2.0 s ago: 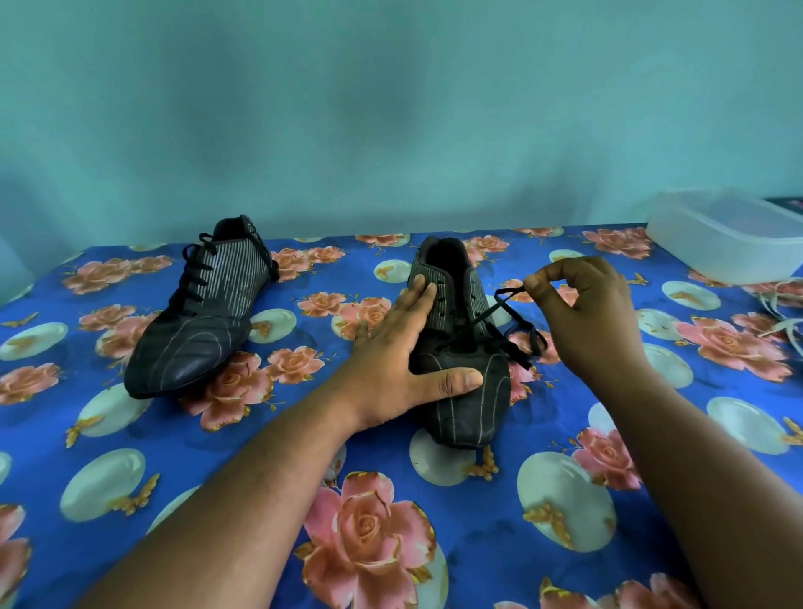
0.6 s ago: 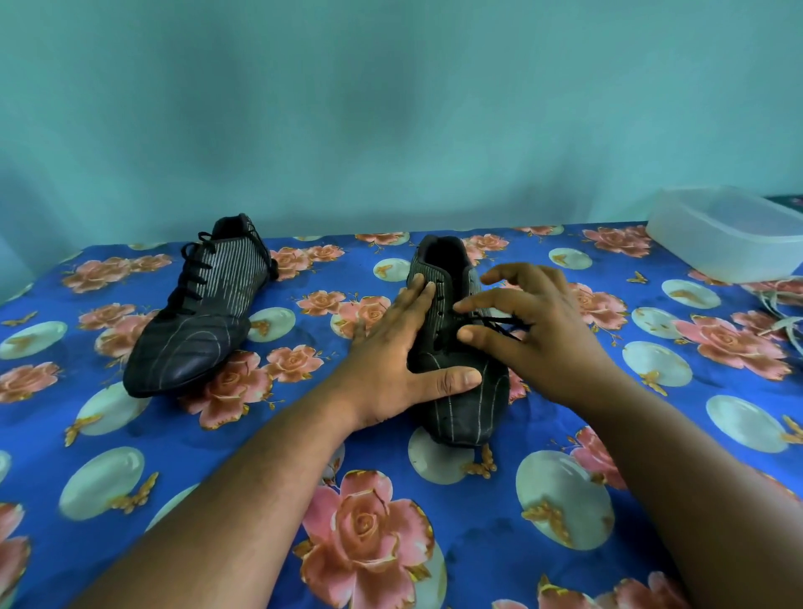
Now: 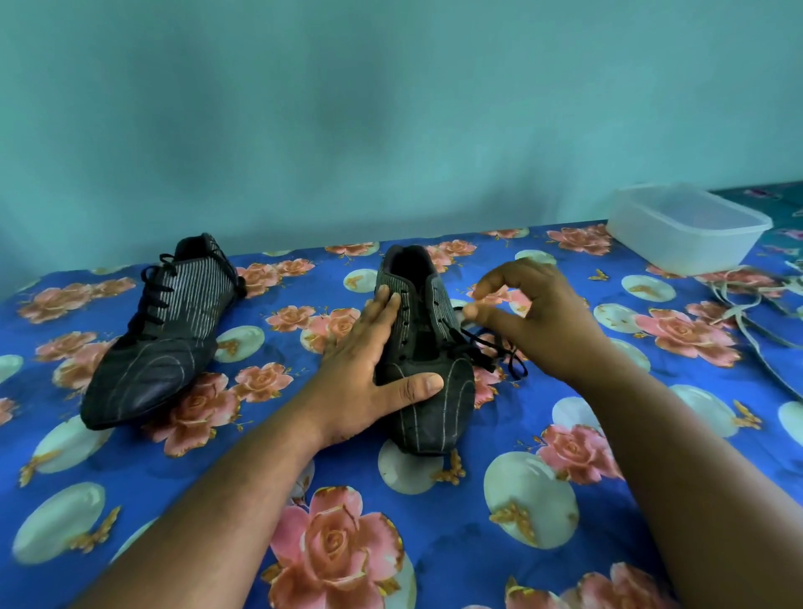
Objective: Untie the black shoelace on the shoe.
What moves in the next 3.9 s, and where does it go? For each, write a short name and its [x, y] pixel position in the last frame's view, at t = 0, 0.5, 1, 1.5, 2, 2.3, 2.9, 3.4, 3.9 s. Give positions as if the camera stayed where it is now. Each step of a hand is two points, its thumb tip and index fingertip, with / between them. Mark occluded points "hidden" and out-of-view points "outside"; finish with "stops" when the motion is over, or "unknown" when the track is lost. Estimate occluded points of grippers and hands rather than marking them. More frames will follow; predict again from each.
black shoelace: [489, 348] [485, 339] [502, 335] [495, 332] [503, 330] [506, 327] [487, 333] [480, 324] [533, 302]
right hand: [465, 311]/[478, 300] [459, 335]/[469, 333] [518, 278]/[527, 275] [464, 349]/[478, 338] [511, 287]/[518, 294] [549, 268]/[552, 270] [475, 312]/[483, 317] [467, 329]/[461, 296] [532, 308]/[530, 301]

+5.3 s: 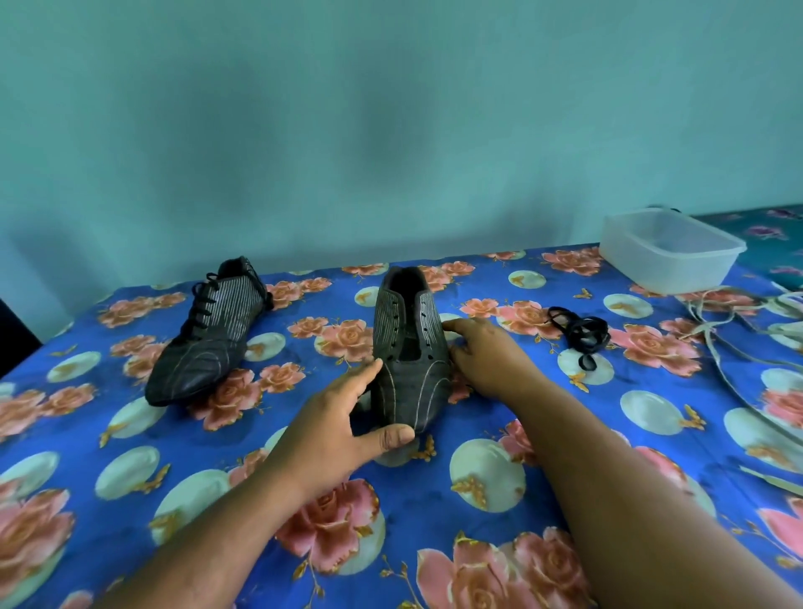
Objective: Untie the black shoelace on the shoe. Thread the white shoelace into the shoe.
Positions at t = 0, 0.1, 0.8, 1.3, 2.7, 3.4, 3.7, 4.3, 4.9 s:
black shoe with white stripes: [410, 352] [412, 351] [420, 281] [410, 275] stops
black shoe with white stripes: [211, 334] [211, 334] [211, 334] [211, 313] [333, 426] [328, 423] [318, 423] [322, 423] [324, 424]
black shoelace: [201, 305] [201, 305] [201, 305] [196, 288] [349, 369] [349, 367] [341, 368] [346, 360] [342, 369]
left hand: [410, 435]/[380, 351] [412, 434]/[383, 353] [420, 321]/[396, 286] [239, 359]/[195, 312] [335, 406]/[308, 372] [322, 330]/[331, 334] [309, 321]/[323, 328] [283, 332]/[284, 336] [280, 339]/[242, 307]
right hand: [455, 346]/[441, 325] [457, 347]/[442, 328] [440, 349]/[435, 335] [370, 412]/[365, 380] [375, 346]/[386, 339] [372, 340]/[365, 347] [346, 346]/[366, 361] [382, 343]/[378, 350] [359, 345]/[356, 350]

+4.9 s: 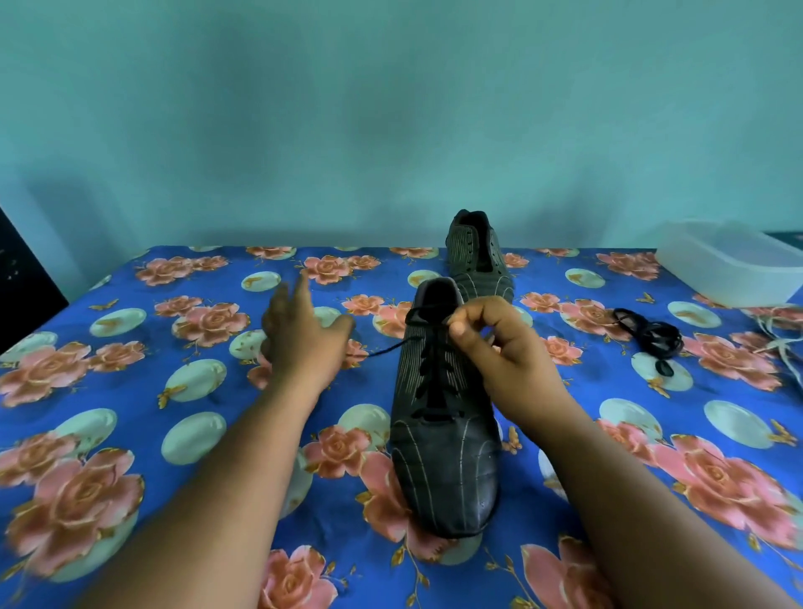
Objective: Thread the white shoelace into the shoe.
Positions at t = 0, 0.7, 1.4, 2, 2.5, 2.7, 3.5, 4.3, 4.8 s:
black shoelace: [433, 350] [448, 347] [439, 356] [439, 350] [441, 353] [444, 347] [441, 347] [445, 346] [460, 332]
left hand: [349, 313]/[307, 276] [432, 356]/[438, 316] [434, 369]/[422, 304] [440, 364]/[429, 299] [438, 362]/[429, 299] [438, 362]/[429, 301] [442, 359]/[428, 300] stops
right hand: [454, 327]/[451, 332] [577, 301]/[597, 303] [454, 353]/[464, 320] [444, 340]/[444, 333] [441, 343]/[452, 344] [449, 340]/[453, 348] [449, 335]/[465, 351] [456, 333]/[466, 341] [502, 293]/[503, 303]

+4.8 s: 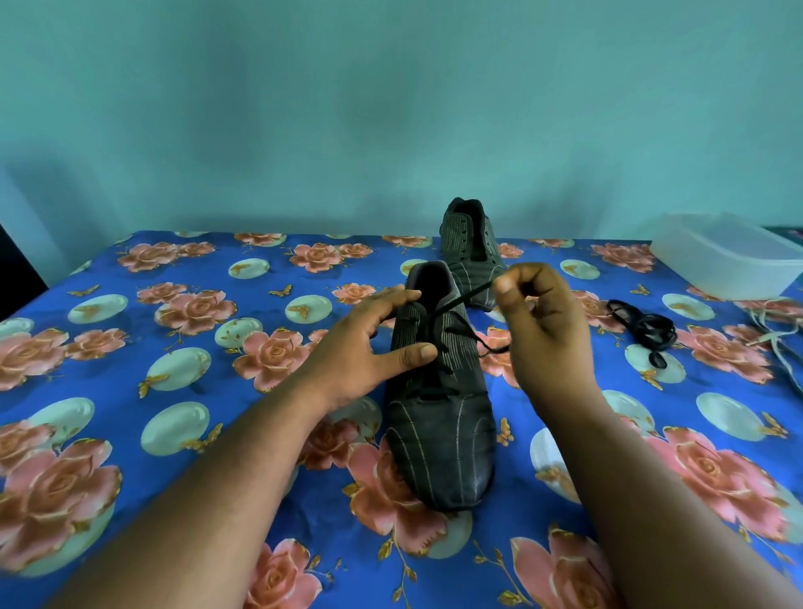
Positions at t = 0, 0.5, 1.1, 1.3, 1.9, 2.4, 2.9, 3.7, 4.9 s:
black shoelace: [452, 321] [472, 349] [425, 349] [427, 347] [420, 344] [421, 345] [426, 350] [426, 350] [415, 345]
left hand: [435, 348]/[421, 290] [423, 333]/[423, 295] [406, 330]/[402, 339] [414, 321]/[410, 326] [397, 316]/[395, 322] [393, 320]/[384, 338] [418, 318]/[405, 334] [420, 320]/[406, 338] [379, 319]/[368, 328]
right hand: [496, 281]/[496, 292] [544, 288]/[554, 282] [452, 317]/[441, 293] [453, 317]/[441, 293] [444, 333]/[443, 293] [442, 335]/[441, 295] [442, 336]/[442, 296] [441, 335]/[441, 296] [447, 339]/[446, 295]

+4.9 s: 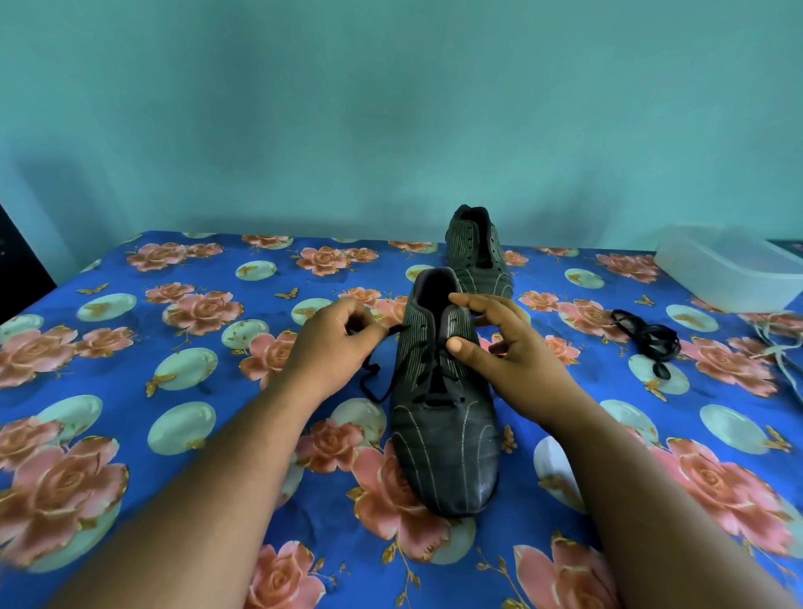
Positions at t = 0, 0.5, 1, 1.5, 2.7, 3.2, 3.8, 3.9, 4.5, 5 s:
black shoe with white stripes: [443, 393] [444, 387] [440, 376] stops
black shoelace: [420, 350] [440, 356] [433, 346] [434, 347] [442, 342] [449, 339] [438, 342] [443, 338] [438, 344] [478, 337]
left hand: [386, 324]/[374, 332] [411, 316]/[391, 341] [403, 308]/[396, 305] [441, 361]/[427, 286] [438, 363]/[428, 289] [440, 363]/[428, 288] [439, 363]/[421, 285] stops
right hand: [454, 345]/[452, 301] [460, 334]/[459, 314] [459, 328]/[467, 308] [440, 340]/[442, 328] [450, 335]/[453, 348] [463, 320]/[465, 341] [446, 336]/[463, 349] [455, 326]/[461, 339] [444, 336]/[450, 334] [534, 291]/[531, 304]

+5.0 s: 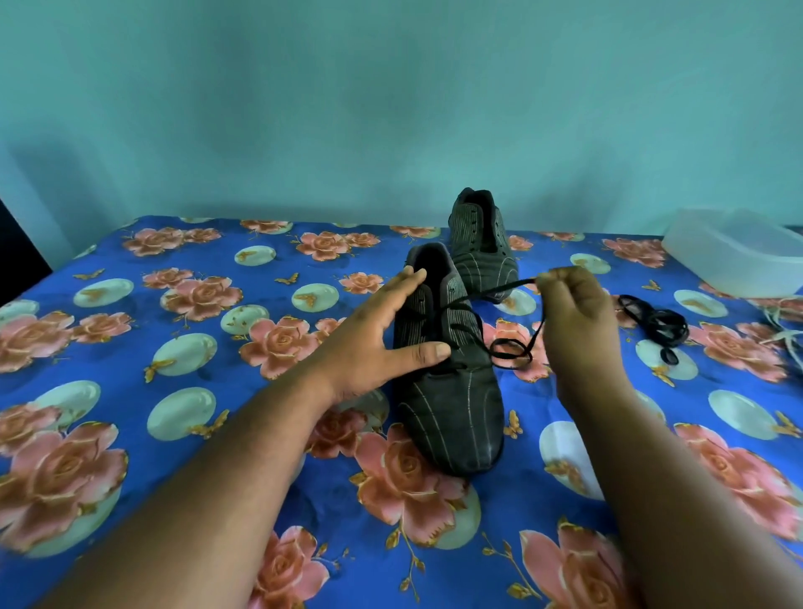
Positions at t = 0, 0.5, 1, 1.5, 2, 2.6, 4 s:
black shoelace: [483, 321] [461, 322] [493, 343] [478, 333] [437, 338] [432, 335] [428, 329]
left hand: [444, 348]/[426, 269] [444, 350]/[426, 270] [439, 332]/[428, 271] [433, 322]/[426, 323] [434, 315]/[427, 322] [421, 313]/[408, 327] [409, 294]/[407, 305]
right hand: [541, 274]/[538, 287] [472, 297]/[477, 306] [564, 279]/[574, 285] [507, 285]/[519, 306] [457, 315]/[449, 270] [457, 315]/[449, 271] [454, 321]/[448, 273]

